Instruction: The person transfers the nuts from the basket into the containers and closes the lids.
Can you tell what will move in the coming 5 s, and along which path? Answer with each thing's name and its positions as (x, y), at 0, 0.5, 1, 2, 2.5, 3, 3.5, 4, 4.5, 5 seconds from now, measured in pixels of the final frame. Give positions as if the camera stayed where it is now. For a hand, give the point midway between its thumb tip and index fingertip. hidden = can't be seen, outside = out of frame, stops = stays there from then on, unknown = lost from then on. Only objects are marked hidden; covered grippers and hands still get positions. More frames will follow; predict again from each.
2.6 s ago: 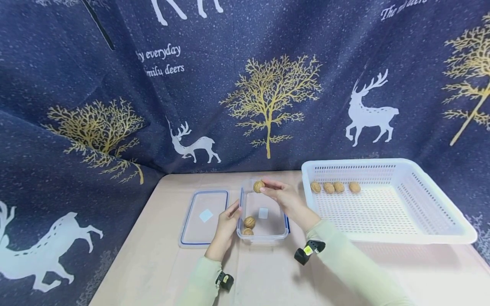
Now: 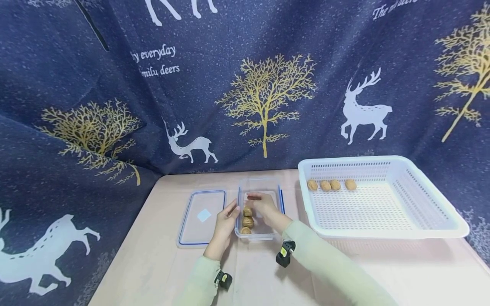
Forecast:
right hand: (245, 199) (244, 184) (253, 163) (296, 145) (318, 148) (339, 154) (350, 164) (350, 174) unknown

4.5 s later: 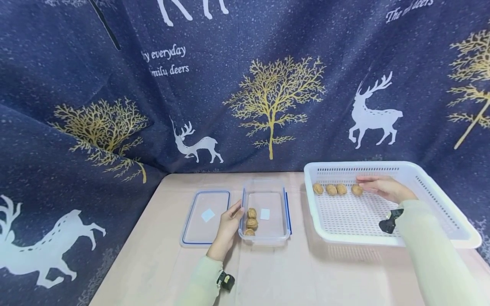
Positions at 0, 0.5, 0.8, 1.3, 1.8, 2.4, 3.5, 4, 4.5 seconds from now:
walnut: (357, 190) (353, 192) (351, 193) (351, 193) (351, 190) (352, 180) (334, 167) (327, 162) (316, 159)

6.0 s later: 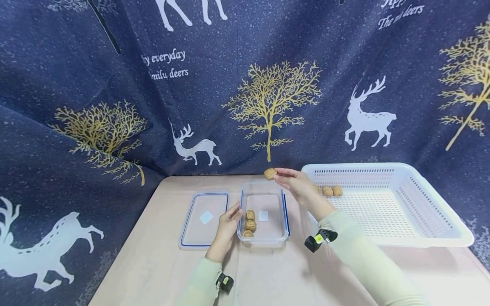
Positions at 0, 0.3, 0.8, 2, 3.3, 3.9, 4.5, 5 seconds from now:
walnut: (270, 173) (261, 178) (254, 188) (251, 202) stops
right hand: (275, 174) (265, 179) (257, 189) (253, 202) (255, 202) (256, 192) (260, 170) (274, 156)

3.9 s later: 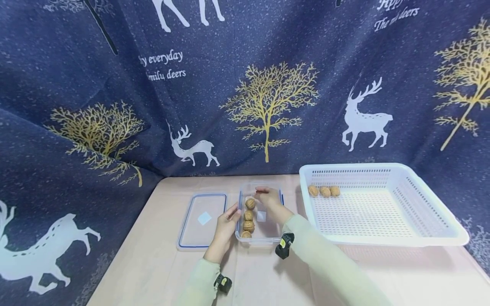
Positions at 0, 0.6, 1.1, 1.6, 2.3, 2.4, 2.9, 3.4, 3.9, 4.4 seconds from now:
right hand: (254, 193) (258, 171) (272, 156) (289, 151) (314, 154) (318, 154) (328, 163) (333, 174) (336, 183) (336, 191)

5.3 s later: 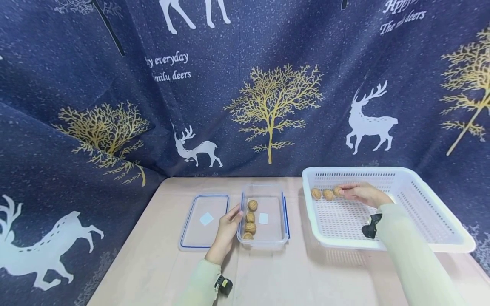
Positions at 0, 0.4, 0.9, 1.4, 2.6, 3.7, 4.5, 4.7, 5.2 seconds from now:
walnut: (338, 191) (337, 188) (334, 183) (331, 177) (312, 164) (280, 170) (264, 184) (262, 189) (257, 199)
right hand: (339, 191) (340, 188) (337, 182) (333, 177) (316, 163) (283, 168) (266, 183) (263, 187) (257, 199)

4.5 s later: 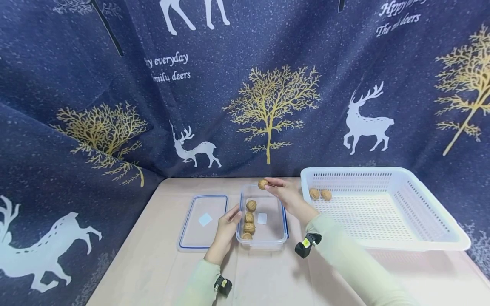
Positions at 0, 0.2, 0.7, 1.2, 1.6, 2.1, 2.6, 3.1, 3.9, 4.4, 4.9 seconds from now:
walnut: (263, 184) (261, 189) (256, 199) (255, 204) (255, 207) stops
right hand: (265, 183) (262, 188) (256, 199) (255, 205) (255, 208) (255, 209) (254, 205) (254, 195) (259, 175) (271, 163) (286, 156)

